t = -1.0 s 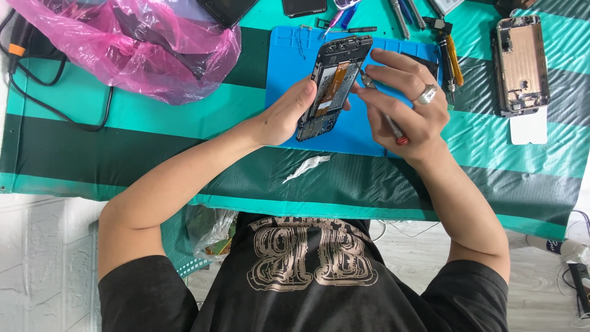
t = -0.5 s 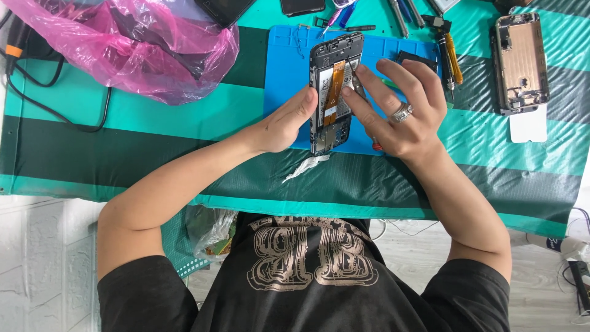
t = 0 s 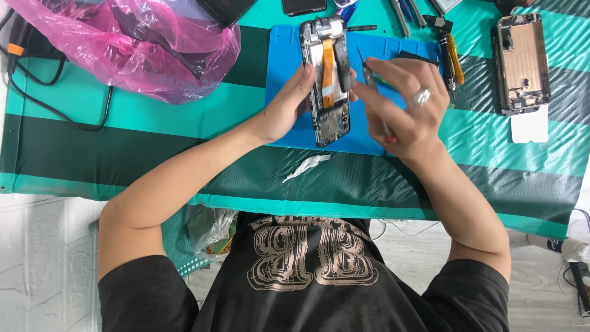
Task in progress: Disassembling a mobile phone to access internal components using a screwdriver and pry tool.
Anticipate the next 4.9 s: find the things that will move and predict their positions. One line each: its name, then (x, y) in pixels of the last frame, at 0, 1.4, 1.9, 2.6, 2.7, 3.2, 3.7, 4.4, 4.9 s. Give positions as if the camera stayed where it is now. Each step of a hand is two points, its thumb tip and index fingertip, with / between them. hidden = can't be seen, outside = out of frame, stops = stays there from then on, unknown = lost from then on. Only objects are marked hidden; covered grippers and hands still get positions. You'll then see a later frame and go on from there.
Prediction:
opened phone with orange ribbon cable: (327, 81) (334, 97) stops
silver screwdriver with red cap: (377, 100) (408, 91) (401, 83) (388, 78) (387, 78) (438, 65) (392, 86) stops
left hand: (312, 70)/(348, 61) (313, 92)/(356, 93) (313, 96)/(355, 95) (314, 94)/(356, 93) (314, 90)/(353, 102) (313, 89)/(357, 89) (316, 91)/(348, 114) (315, 91)/(356, 98) (316, 92)/(356, 100)
right hand: (370, 85)/(353, 84) (395, 93)/(395, 84) (388, 84)/(385, 78) (393, 82)/(384, 71) (392, 82)/(384, 71) (424, 71)/(434, 66) (379, 91)/(378, 79) stops

